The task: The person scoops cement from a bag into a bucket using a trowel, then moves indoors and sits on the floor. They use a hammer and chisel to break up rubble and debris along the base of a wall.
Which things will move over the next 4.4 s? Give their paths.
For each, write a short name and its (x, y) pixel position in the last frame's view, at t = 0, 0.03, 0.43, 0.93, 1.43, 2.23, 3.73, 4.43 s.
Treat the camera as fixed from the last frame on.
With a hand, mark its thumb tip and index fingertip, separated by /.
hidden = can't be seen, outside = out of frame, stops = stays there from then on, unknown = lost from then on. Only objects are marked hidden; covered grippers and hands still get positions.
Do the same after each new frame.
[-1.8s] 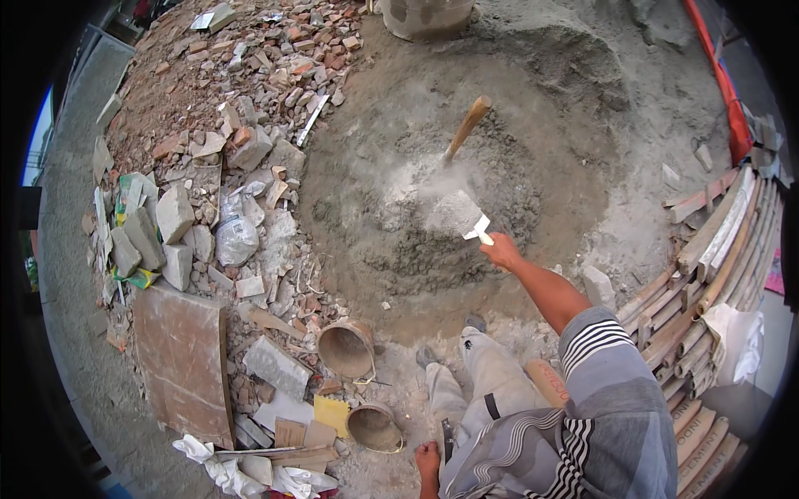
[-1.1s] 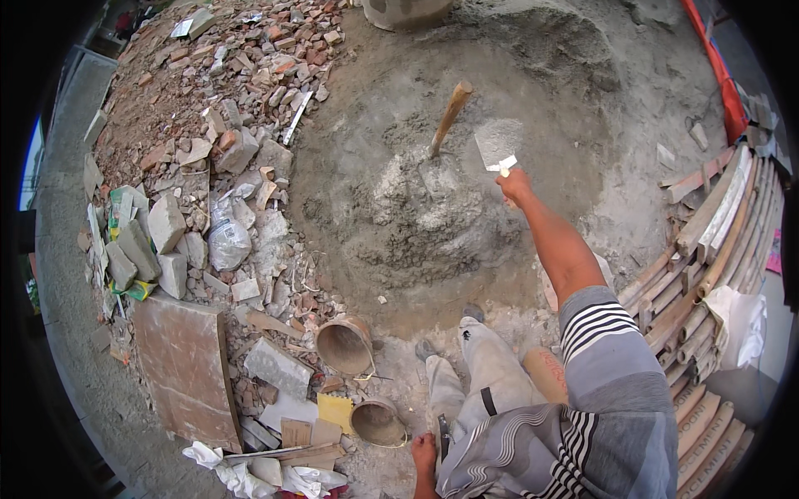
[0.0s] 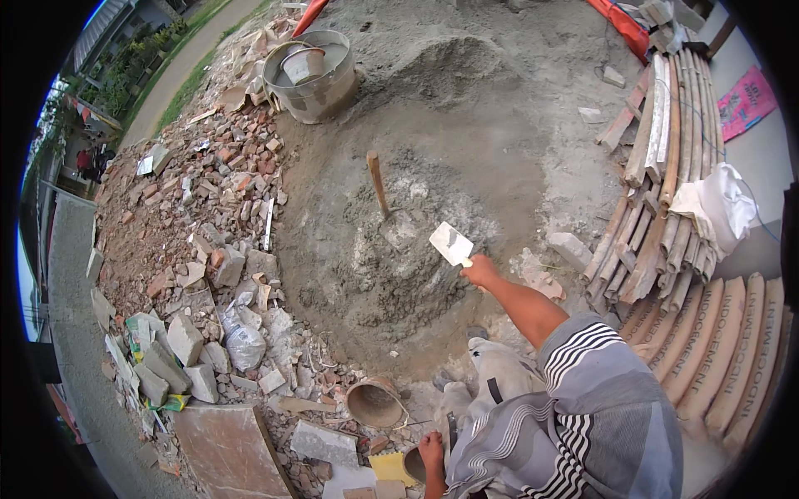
trowel with wooden handle: (454, 247) (448, 242) (577, 306) (612, 392) (595, 392) (574, 386) (589, 373) (620, 381)
left hand: (432, 432)/(437, 434) (426, 429)/(431, 432) (385, 408)/(387, 414) (390, 390)/(385, 395) (440, 364)/(435, 367) (415, 433)/(407, 439) (431, 405)/(426, 412) (396, 367)/(393, 374)
right hand: (461, 268)/(469, 263) (463, 270)/(471, 266) (554, 343)/(558, 339) (579, 407)/(585, 410) (580, 409)/(582, 410) (562, 392)/(561, 393) (574, 397)/(571, 398) (594, 407)/(592, 408)

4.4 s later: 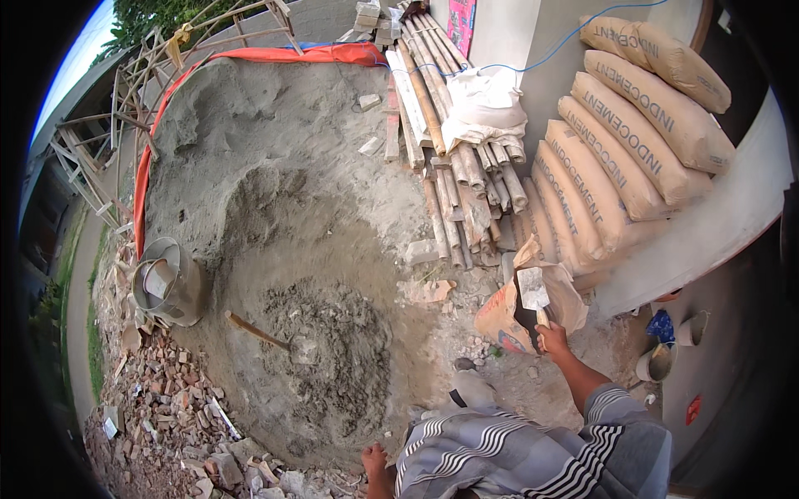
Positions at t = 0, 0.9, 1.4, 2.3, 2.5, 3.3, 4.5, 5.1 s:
trowel with wooden handle: (534, 293) (316, 369) (282, 394) (336, 340) (353, 320) (554, 316) (506, 328) (525, 311)
left hand: (377, 443)/(381, 449) (401, 488)/(409, 490) (427, 494)/(434, 493) (392, 486)/(399, 488) (386, 482)/(393, 486) (375, 413)/(375, 419) (416, 462)/(417, 470) (404, 433)/(406, 440)
right hand: (537, 328)/(538, 329) (340, 379)/(345, 375) (296, 400)/(302, 392) (359, 346)/(360, 339) (374, 334)/(378, 326) (547, 344)/(556, 337) (505, 337)/(509, 339) (535, 338)/(535, 341)

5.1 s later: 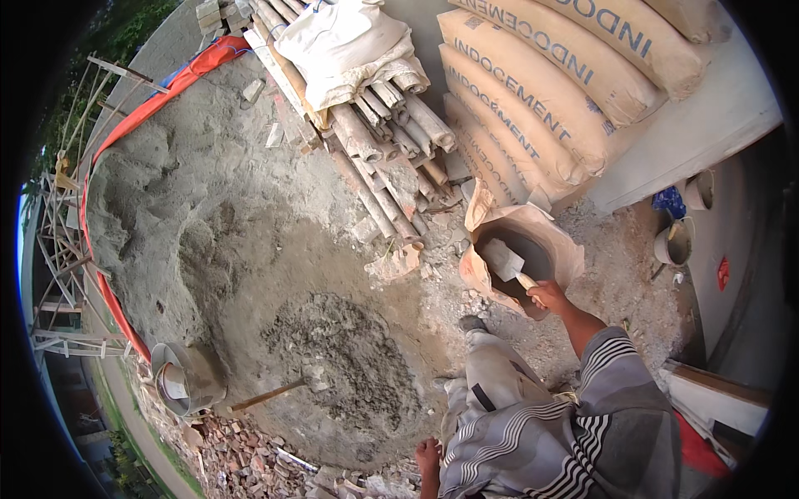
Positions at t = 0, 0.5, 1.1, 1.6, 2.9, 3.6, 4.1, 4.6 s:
trowel with wooden handle: (507, 263) (513, 260) (360, 364) (332, 426) (319, 387) (322, 396) (299, 441) (276, 448)
left hand: (431, 438)/(436, 442) (403, 439)/(410, 441) (423, 464)/(432, 463) (445, 470)/(454, 467) (433, 471)/(442, 469) (439, 470)/(447, 468) (438, 473)/(446, 471) (465, 469)/(472, 467)
right hand: (529, 293)/(530, 294) (539, 298)/(541, 296) (403, 369)/(405, 363) (362, 424)/(364, 418) (350, 391)/(352, 386) (351, 398)/(354, 392) (323, 440)/(325, 434) (291, 445)/(295, 438)

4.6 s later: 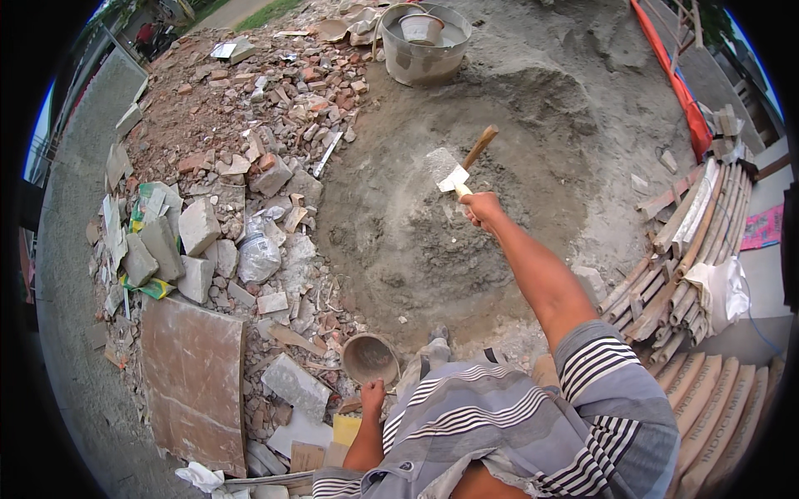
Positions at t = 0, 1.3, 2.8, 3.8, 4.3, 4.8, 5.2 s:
trowel with wooden handle: (449, 175) (540, 206) (636, 409) (671, 439) (610, 434) (674, 415) (667, 420)
left hand: (381, 379)/(382, 384) (379, 355)/(378, 361) (450, 306)/(445, 304) (492, 319)/(486, 317) (486, 316)/(481, 315) (505, 307)/(500, 306) (499, 309)/(494, 308)
right hand: (462, 200)/(465, 205) (538, 238)/(539, 244) (601, 409)/(599, 412) (668, 434)/(666, 431) (601, 429)/(602, 434) (641, 437)/(645, 443) (637, 447)/(639, 448)

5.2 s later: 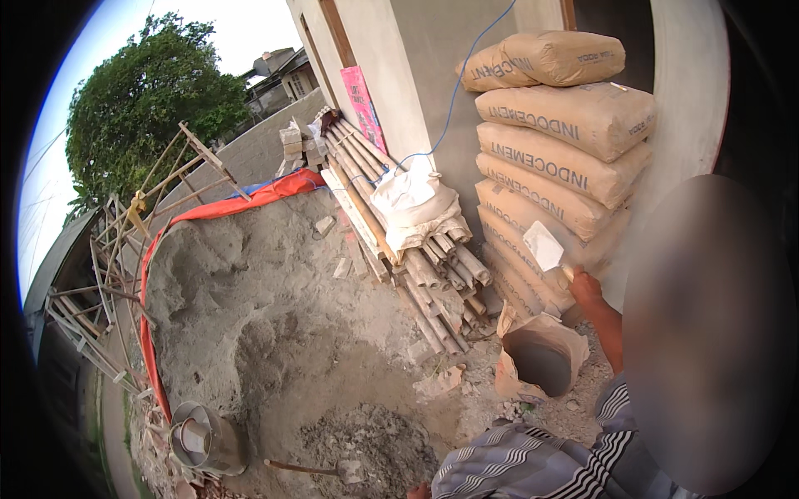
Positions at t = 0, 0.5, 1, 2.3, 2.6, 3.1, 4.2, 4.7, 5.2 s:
trowel with wooden handle: (547, 249) (561, 246) (553, 248) (547, 290) (529, 332) (555, 350) (515, 385) (515, 391) (507, 394)
left hand: (424, 472)/(427, 473) (429, 477)/(429, 478) (429, 474)/(430, 474) (425, 479)/(425, 479) (421, 478)/(420, 480) (432, 491)/(432, 494) outside outside outside
right hand: (579, 280)/(581, 274) (582, 283)/(586, 271) (578, 274)/(576, 272) (552, 310)/(552, 302) (533, 369)/(541, 353) (520, 392)/(526, 374) (523, 413)/(526, 398) (526, 421)/(529, 401) (516, 421)/(525, 404)

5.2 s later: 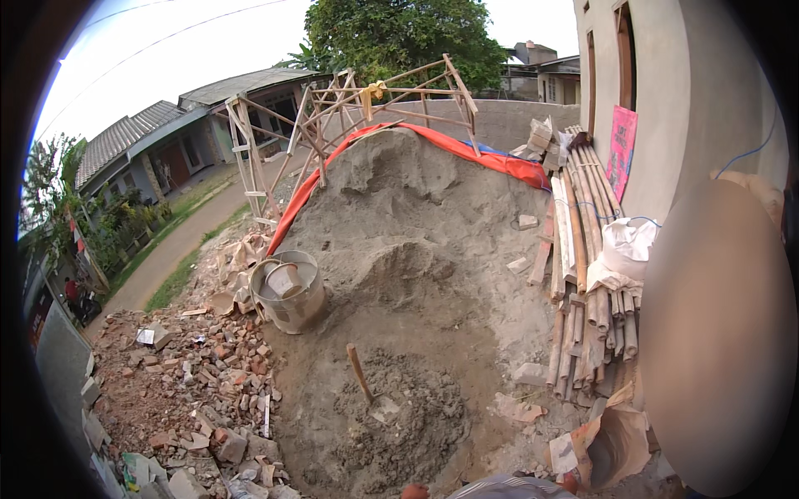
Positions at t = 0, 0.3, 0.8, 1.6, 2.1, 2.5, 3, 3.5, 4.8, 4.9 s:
trowel with wooden handle: (563, 455) (563, 457) (560, 457) (551, 446) (546, 454) (548, 454) (548, 455) (551, 454) (683, 397) (692, 390)
left hand: (425, 487)/(422, 491) (428, 488)/(424, 491) (426, 495)/(422, 492) (440, 465)/(436, 467) (421, 480)/(417, 485) (431, 486)/(425, 495) (424, 493)/(422, 498) (428, 493)/(422, 498) (424, 481)/(419, 486) (424, 483)/(418, 488)
right hand: (547, 480)/(562, 474) (546, 482)/(561, 476) (542, 483)/(557, 478) (541, 473)/(555, 467) (535, 486)/(548, 482) (538, 484)/(549, 481) (538, 485)/(550, 482) (542, 484)/(552, 481) (676, 408)/(674, 408) (682, 404)/(680, 403)

